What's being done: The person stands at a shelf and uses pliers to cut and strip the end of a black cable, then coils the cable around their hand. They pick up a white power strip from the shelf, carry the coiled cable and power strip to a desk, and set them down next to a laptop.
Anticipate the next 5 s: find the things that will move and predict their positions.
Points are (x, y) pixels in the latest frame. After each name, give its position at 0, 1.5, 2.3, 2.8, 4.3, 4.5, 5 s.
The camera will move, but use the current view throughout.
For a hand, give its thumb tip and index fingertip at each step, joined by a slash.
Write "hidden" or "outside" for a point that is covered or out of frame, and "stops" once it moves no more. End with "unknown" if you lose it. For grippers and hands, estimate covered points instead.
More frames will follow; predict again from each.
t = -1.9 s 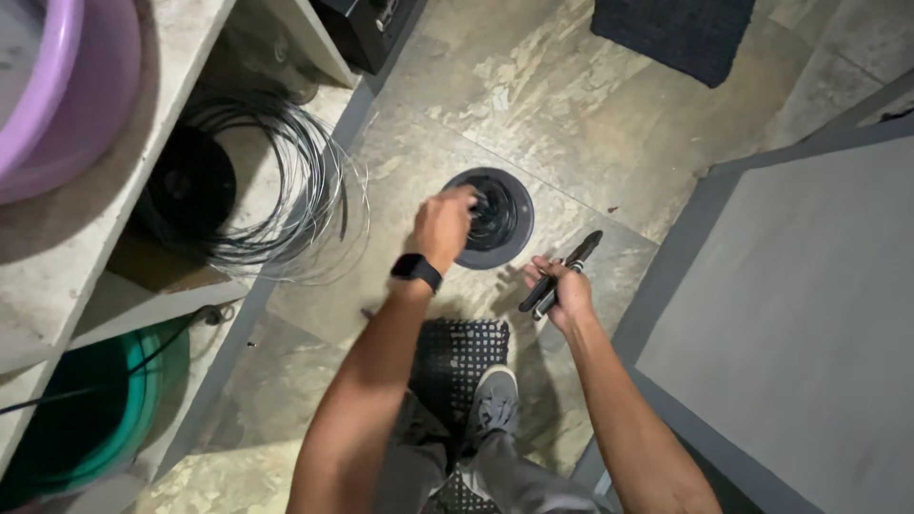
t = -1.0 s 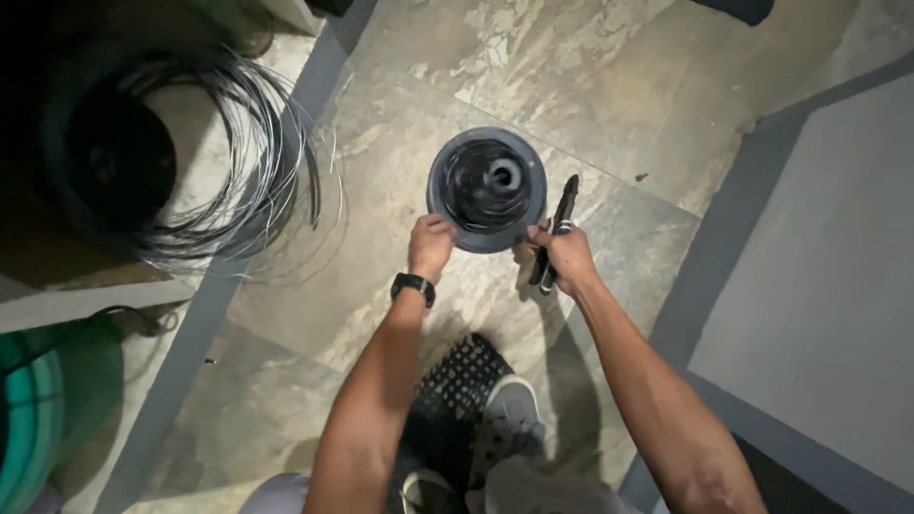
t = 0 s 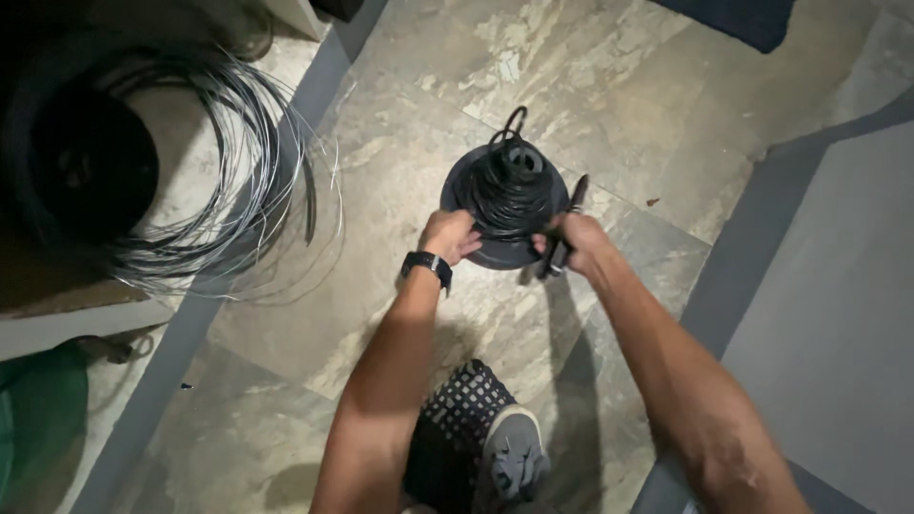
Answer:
pliers with black and white handles: (566, 226) (602, 228) (860, 168) hidden hidden hidden hidden
black cable spool: (504, 200) (471, 220) stops
black cable: (504, 197) (533, 291) (618, 308) hidden hidden hidden hidden
left hand: (480, 201)/(483, 202) (435, 179)/(465, 168) (587, 365)/(601, 309) unknown
right hand: (542, 209)/(536, 208) (580, 211)/(542, 201) (851, 165)/(757, 118) unknown

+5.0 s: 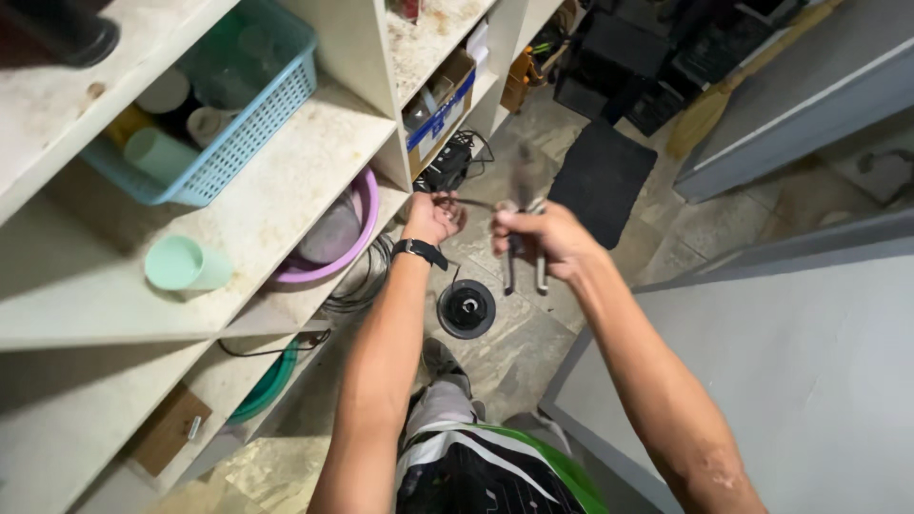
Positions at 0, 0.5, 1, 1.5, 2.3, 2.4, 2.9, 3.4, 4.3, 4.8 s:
pliers with black and white handles: (523, 217) (646, 247) (783, 215) (747, 179) (822, 159) (841, 135) (846, 124) (825, 112) (750, 94) (750, 91)
black cable: (466, 201) (508, 211) (559, 197) (522, 209) (550, 241) (532, 196) (512, 205) (532, 222) (517, 177) (522, 163)
left hand: (440, 174)/(443, 177) (427, 193)/(433, 195) (368, 207)/(373, 206) (330, 236)/(338, 229) (336, 259)/(335, 256) (337, 255)/(337, 254) (322, 243)/(330, 227) (329, 239)/(341, 232) (257, 182)/(266, 179) (276, 164)/(278, 163)
right hand: (501, 216)/(501, 215) (653, 227)/(631, 224) (831, 164)/(818, 177) (783, 151)/(776, 151) (887, 117)/(868, 138) (891, 98)/(876, 108) outside/(900, 55) (887, 54)/(875, 62) (783, 46)/(781, 42) (772, 46)/(772, 43)

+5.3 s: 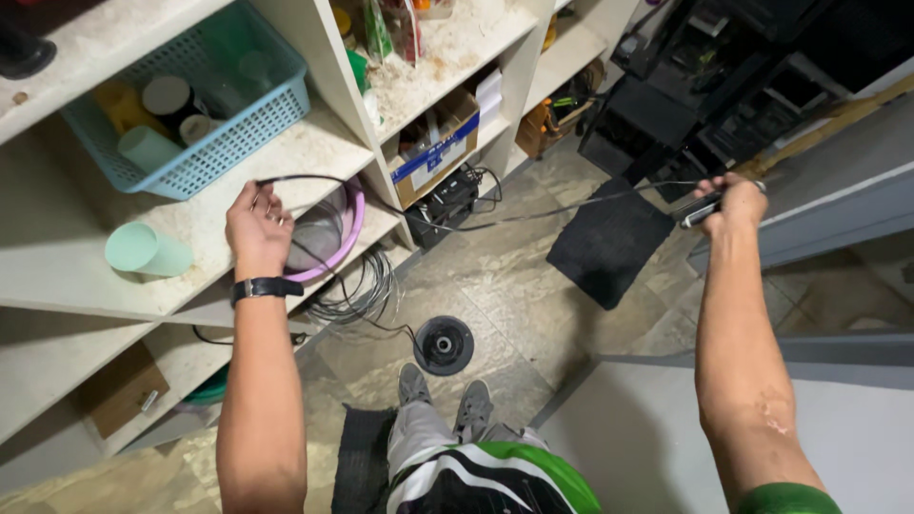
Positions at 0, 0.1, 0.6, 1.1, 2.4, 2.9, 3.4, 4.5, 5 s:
pliers with black and white handles: (714, 204) (694, 215) (625, 259) (607, 271) (493, 206) (484, 206) (475, 201) (498, 183) (487, 137)
black cable: (464, 227) (464, 227) (377, 202) (410, 178) (437, 198) (433, 190) (419, 200) (455, 183) (448, 192)
left hand: (247, 174)/(256, 176) (259, 163)/(268, 166) (317, 102)/(325, 111) (405, 154)/(408, 123) (434, 183)/(443, 173) (437, 180)/(438, 161) (431, 176)/(430, 149) (449, 127)/(458, 124) (455, 171)/(473, 170)
right hand: (730, 162)/(728, 158) (698, 174)/(692, 172) (596, 247)/(592, 250) (580, 258)/(581, 265) (519, 241)/(504, 232) (501, 237)/(498, 223) (474, 227)/(467, 212) (465, 211)/(473, 183) (454, 157)/(461, 150)

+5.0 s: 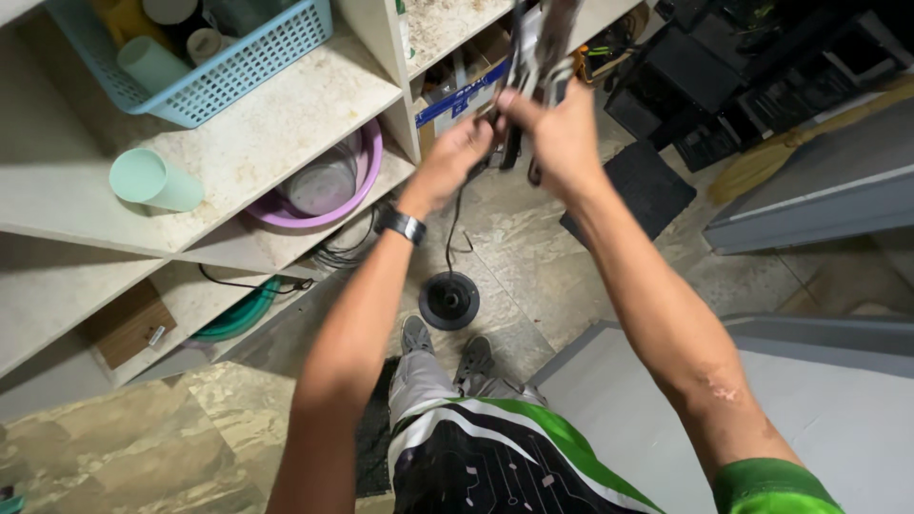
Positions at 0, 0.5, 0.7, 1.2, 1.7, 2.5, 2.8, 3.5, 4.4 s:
pliers with black and white handles: (540, 74) (639, 27) (626, 48) (515, 190) (536, 117) (528, 167) (514, 205) (517, 204) (510, 204)
black cable: (488, 136) (520, 74) (480, 93) (491, 183) (494, 149) (475, 193) (461, 184) (453, 185) (460, 180)
left hand: (500, 112)/(516, 113) (481, 187)/(478, 206) (480, 152)/(484, 176) (480, 106)/(491, 129) (488, 135)/(509, 176) (470, 85)/(476, 129) (465, 94)/(464, 123) (461, 103)/(453, 121) (469, 92)/(462, 111)
right hand: (500, 96)/(508, 88) outside (590, 57)/(597, 48) (496, 202)/(494, 191) (511, 125)/(510, 126) (523, 198)/(538, 186) (525, 234)/(520, 225) (555, 224)/(516, 212) (547, 224)/(506, 208)

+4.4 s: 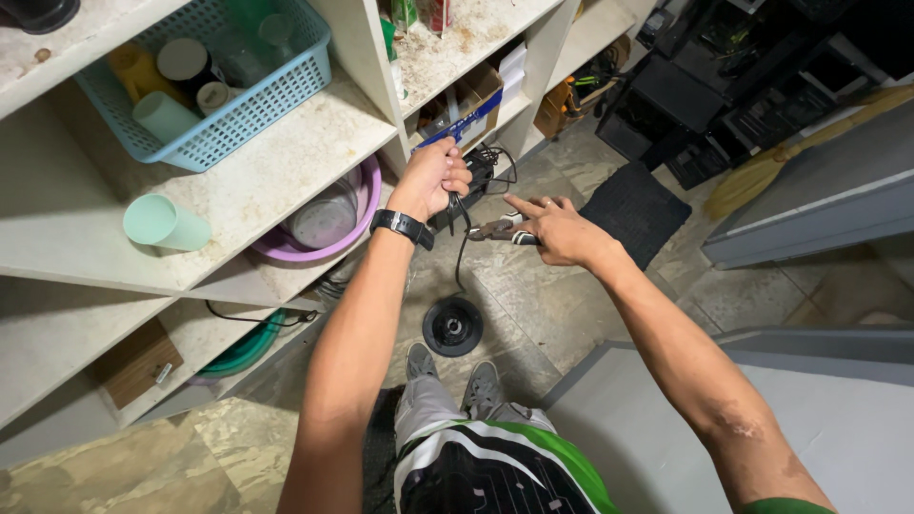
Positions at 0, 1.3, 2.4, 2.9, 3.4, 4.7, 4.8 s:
pliers with black and white handles: (510, 230) (520, 220) (539, 189) (543, 178) (534, 162) (544, 213) (543, 213)
black cable: (460, 208) (472, 205) (478, 209) (497, 186) (498, 175) (509, 189) (511, 189)
left hand: (465, 126)/(459, 144) (470, 175)/(478, 157) (509, 149)/(493, 183) (482, 93)/(494, 141) (506, 84)/(526, 108) (513, 116)/(520, 147) (512, 115)/(523, 142)
right hand: (547, 248)/(506, 234) (542, 232)/(533, 224) (545, 216)/(549, 195) (508, 207)/(513, 182) (499, 181)/(505, 171) (516, 235)/(514, 227) (516, 233)/(514, 227)

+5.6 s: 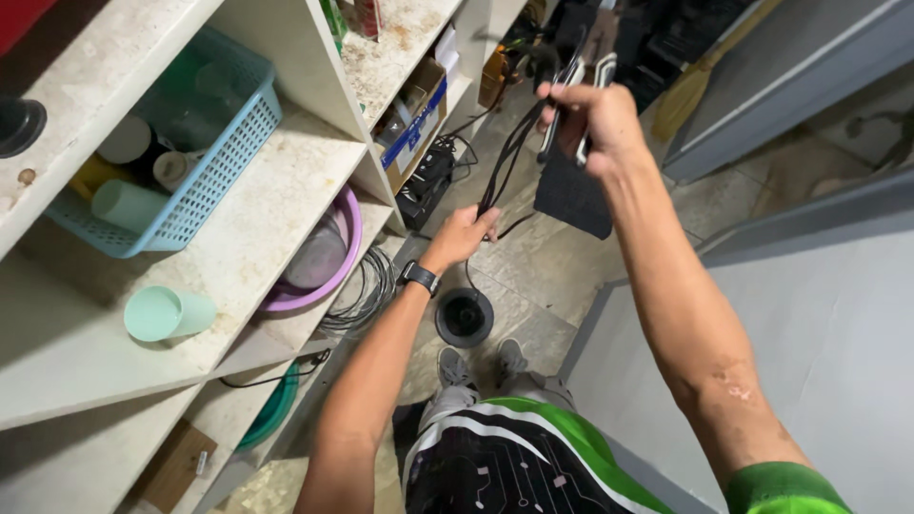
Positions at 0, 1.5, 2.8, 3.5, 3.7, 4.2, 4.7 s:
pliers with black and white handles: (588, 79) (532, 179) (530, 217) (522, 219) (518, 223) (517, 218) (534, 195)
black cable: (507, 157) (504, 217) (479, 202) (482, 208) (483, 212) (462, 224) (454, 245)
left hand: (510, 199)/(502, 222) (504, 155)/(533, 189) (493, 153)/(498, 171) (500, 155)/(501, 180) (500, 173)/(494, 194) (488, 173)/(483, 194) (483, 200)/(481, 221)
right hand: (555, 90)/(550, 90) (496, 197)/(501, 197) (566, 231)/(549, 223) (556, 227)/(544, 215) (551, 228)/(542, 212) (519, 228)/(538, 211) (517, 205)/(525, 220)

